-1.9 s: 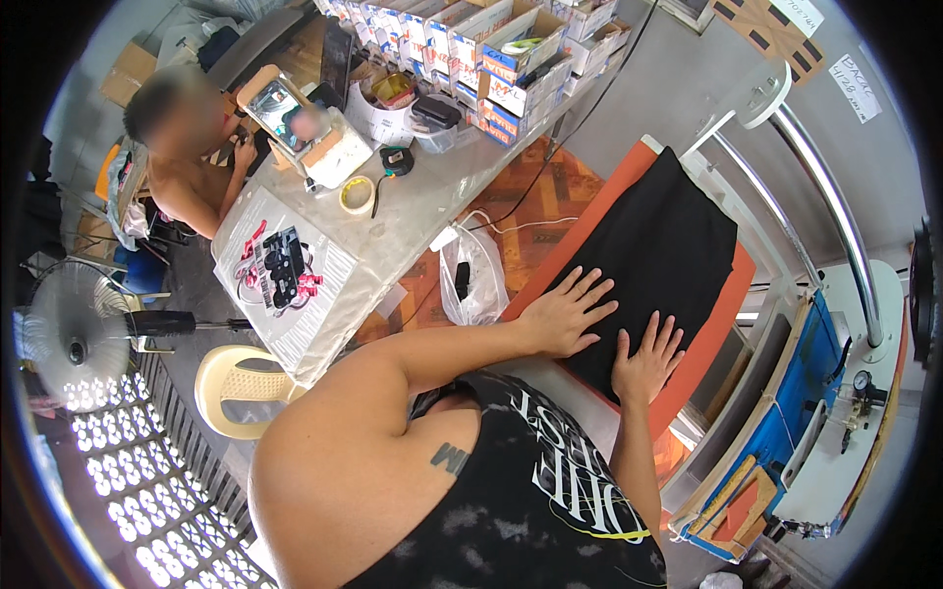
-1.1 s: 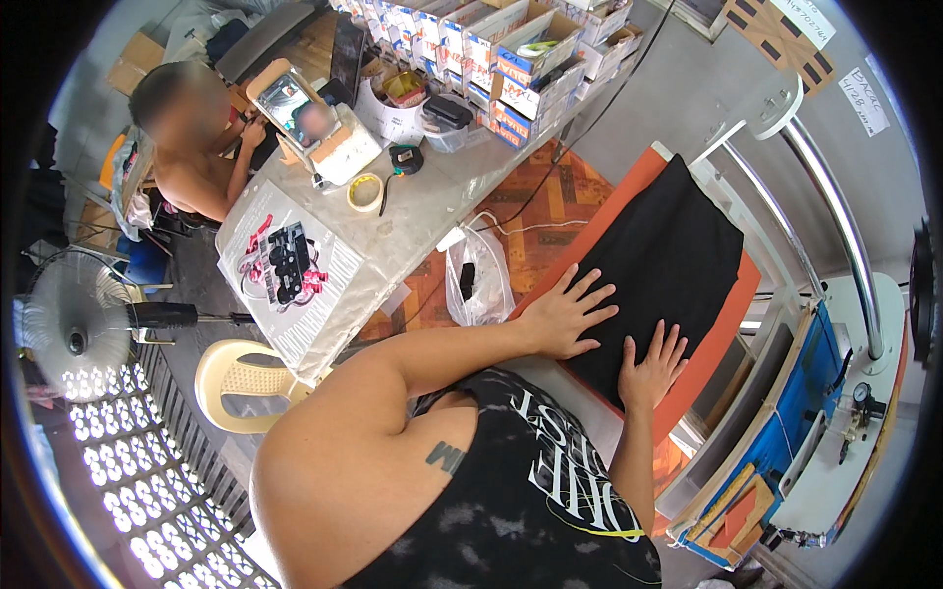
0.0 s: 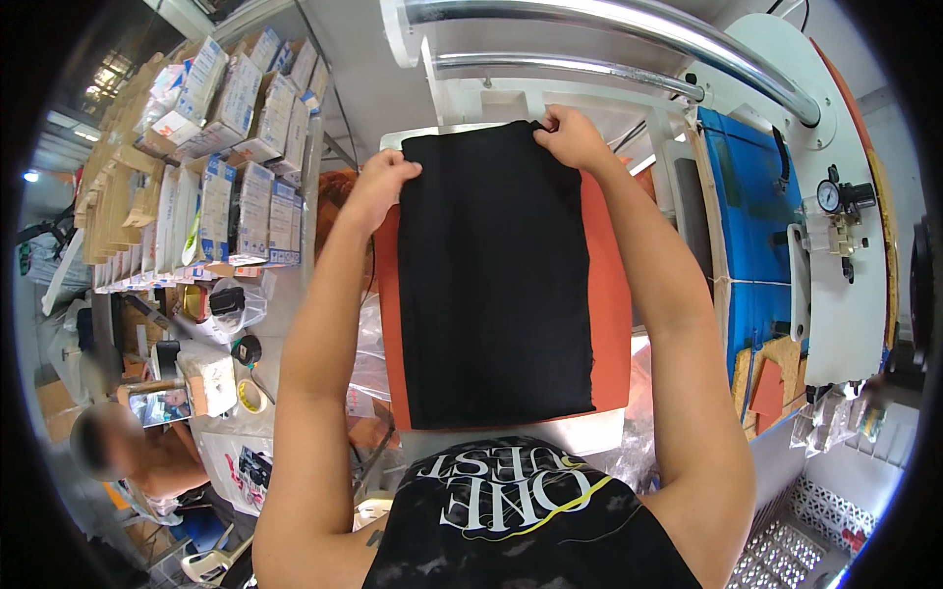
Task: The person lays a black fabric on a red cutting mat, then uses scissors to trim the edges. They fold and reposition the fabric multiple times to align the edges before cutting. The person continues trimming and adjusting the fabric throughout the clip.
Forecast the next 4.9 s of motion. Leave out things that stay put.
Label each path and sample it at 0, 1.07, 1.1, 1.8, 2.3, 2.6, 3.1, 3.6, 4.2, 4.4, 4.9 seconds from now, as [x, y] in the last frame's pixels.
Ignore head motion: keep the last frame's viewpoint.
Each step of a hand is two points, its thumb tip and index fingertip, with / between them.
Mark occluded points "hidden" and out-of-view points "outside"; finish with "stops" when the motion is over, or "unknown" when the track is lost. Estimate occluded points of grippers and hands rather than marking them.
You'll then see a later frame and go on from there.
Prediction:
black fabric piece: [495, 269] [488, 276] [488, 276] [495, 279] [492, 279] [495, 277] [494, 275] [491, 287] [489, 283] [488, 294] [492, 292]
left hand: [416, 166]/[410, 170] [419, 197]/[404, 151] [414, 198]/[395, 152] [407, 251]/[397, 258] [396, 250]/[390, 257] [404, 254]/[394, 263] [404, 288]/[398, 290] [446, 294]/[434, 262] [385, 388]/[381, 382] [415, 400]/[408, 400] [412, 394]/[403, 395]
right hand: [537, 138]/[547, 133] [517, 192]/[545, 147] [517, 197]/[546, 152] [576, 311]/[598, 285] [583, 281]/[597, 277] [572, 251]/[591, 248] [572, 256]/[594, 240] [537, 271]/[559, 235] [583, 366]/[601, 368] [583, 365]/[599, 369] [581, 379]/[598, 363]

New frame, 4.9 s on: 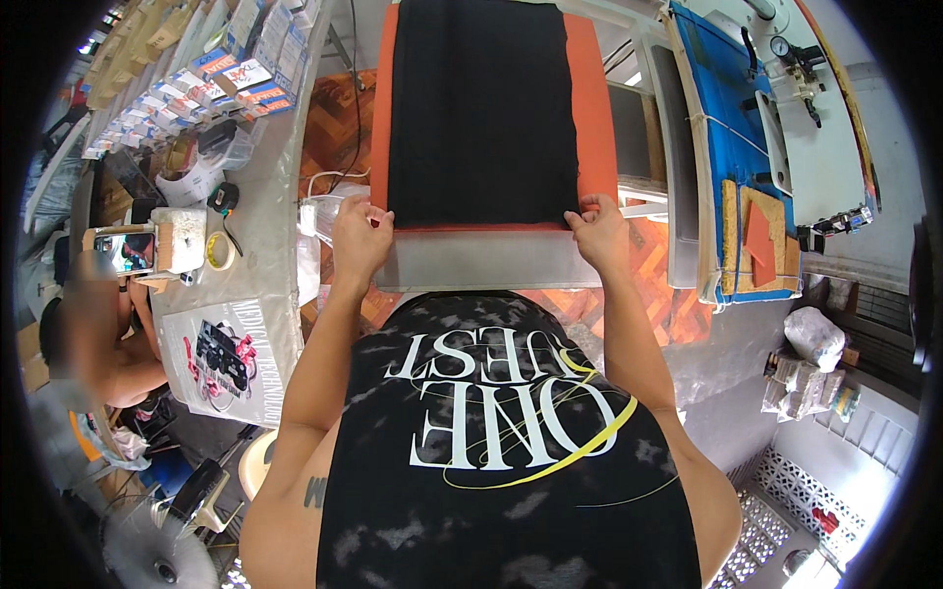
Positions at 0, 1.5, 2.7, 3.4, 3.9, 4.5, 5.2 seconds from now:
left hand: [390, 215]/[381, 219] [393, 230]/[383, 239] [463, 239]/[454, 191] [458, 199]/[444, 154] [448, 195]/[430, 154] [406, 192]/[400, 178] [400, 120]/[391, 103]
right hand: [567, 215]/[583, 206] [572, 231]/[586, 219] [499, 199]/[517, 155] [511, 188]/[539, 145] [521, 191]/[547, 155] [529, 192]/[553, 156] unknown

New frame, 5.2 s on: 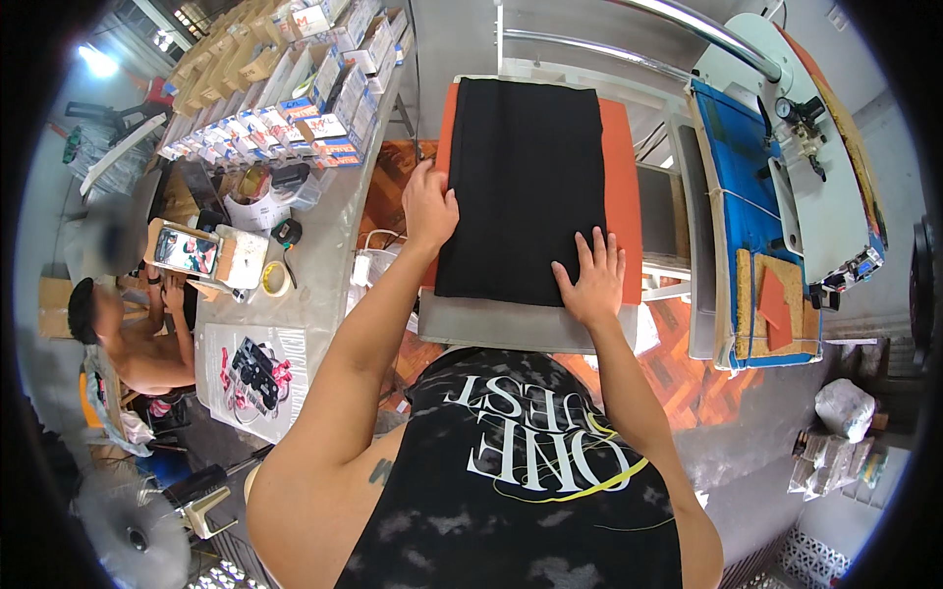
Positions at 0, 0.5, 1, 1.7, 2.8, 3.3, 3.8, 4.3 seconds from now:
black fabric piece: [525, 187] [526, 183] [526, 183] [532, 189] [583, 257] [569, 216] [526, 217] [530, 236]
left hand: [455, 190]/[448, 175] [468, 215]/[458, 187] [448, 301]/[452, 280] [433, 289]/[446, 279] [412, 213]/[420, 204] [303, 182]/[313, 142] [369, 110]/[371, 110] [421, 140]/[418, 137]

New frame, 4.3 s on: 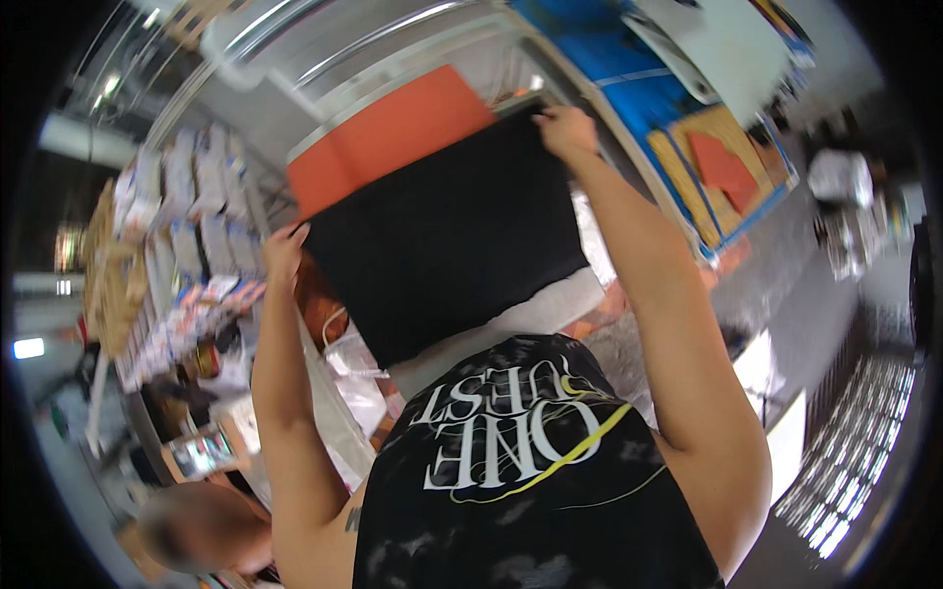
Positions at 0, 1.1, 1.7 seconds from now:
black fabric piece: [452, 236] [433, 216] [433, 209]
left hand: [303, 226]/[300, 225] [365, 328]/[369, 332] [358, 334]/[360, 343]
right hand: [535, 116]/[544, 113] [567, 190]/[562, 207] [585, 188]/[586, 191]

